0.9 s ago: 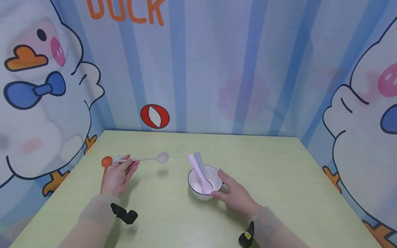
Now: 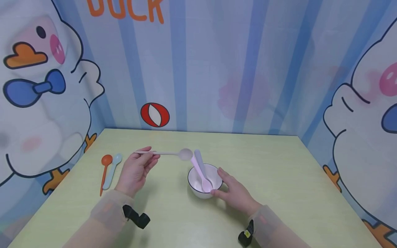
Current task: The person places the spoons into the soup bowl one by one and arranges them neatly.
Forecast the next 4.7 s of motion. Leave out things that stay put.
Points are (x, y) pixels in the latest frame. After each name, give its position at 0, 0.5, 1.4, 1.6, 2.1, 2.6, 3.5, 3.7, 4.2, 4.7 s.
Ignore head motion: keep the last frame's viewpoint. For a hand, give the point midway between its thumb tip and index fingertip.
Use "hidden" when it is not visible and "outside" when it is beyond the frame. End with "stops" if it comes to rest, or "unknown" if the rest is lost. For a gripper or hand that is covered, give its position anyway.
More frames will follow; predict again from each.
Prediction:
long thin pale grey spoon: (164, 154) (176, 163) (189, 172) (190, 174) stops
left hand: (155, 146) (168, 153) (183, 160) (185, 161) (187, 161) (188, 162) (185, 165) (180, 163) (160, 159) (145, 160)

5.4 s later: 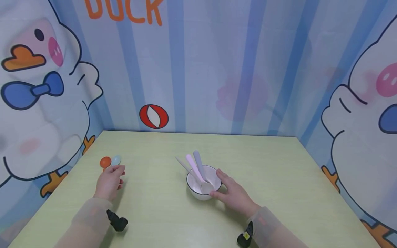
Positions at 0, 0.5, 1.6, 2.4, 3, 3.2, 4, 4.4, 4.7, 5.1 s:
light blue spoon: (115, 163) (115, 163) (112, 171) (116, 172) (119, 169) (120, 167) (119, 165) (120, 166) (121, 166) (125, 166)
left hand: (129, 162) (121, 162) (117, 172) (118, 178) (120, 171) (120, 168) (118, 163) (118, 160) stops

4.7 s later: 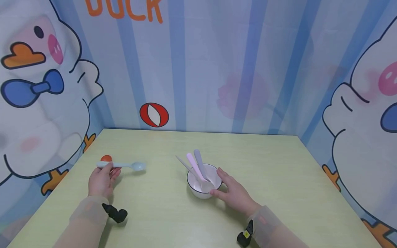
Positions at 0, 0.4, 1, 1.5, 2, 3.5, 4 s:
light blue spoon: (122, 165) (125, 165) (132, 161) (138, 158) (148, 156) (184, 169) (188, 172)
left hand: (118, 157) (120, 156) (127, 153) (132, 151) (141, 149) (177, 158) (181, 161)

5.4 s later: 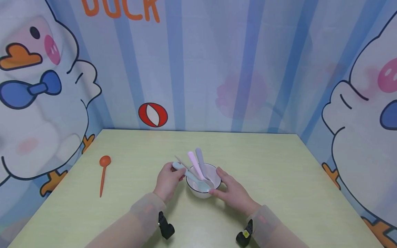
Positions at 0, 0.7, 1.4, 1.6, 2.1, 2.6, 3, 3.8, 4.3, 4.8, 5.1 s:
long orange spoon: (103, 176) (103, 176) (103, 176) (103, 176) (103, 176) (103, 176) (103, 176) (103, 176) (104, 178) (109, 175) (117, 174)
left hand: (184, 163) (186, 164) (184, 161) (181, 160) (167, 159) (144, 163) (128, 167) (110, 173) (113, 178) (116, 181) (116, 181)

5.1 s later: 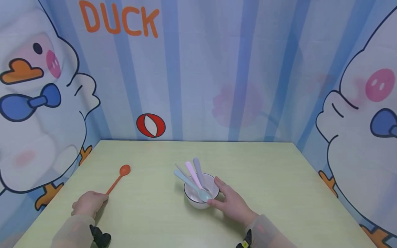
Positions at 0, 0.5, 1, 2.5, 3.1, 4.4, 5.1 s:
long orange spoon: (115, 184) (116, 183) (115, 179) (112, 180) (120, 175) (148, 166) (164, 169)
left hand: (113, 192) (114, 187) (114, 178) (108, 175) (112, 167) (138, 158) (153, 160)

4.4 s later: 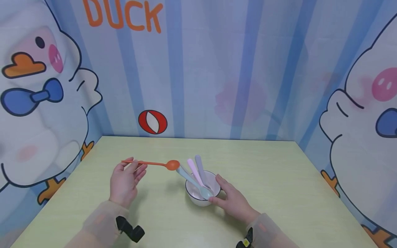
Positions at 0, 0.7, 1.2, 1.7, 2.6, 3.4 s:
long orange spoon: (151, 163) (167, 166) (178, 174) (184, 181) (190, 184) (190, 185)
left hand: (140, 155) (155, 157) (166, 163) (173, 168) (179, 172) (178, 173)

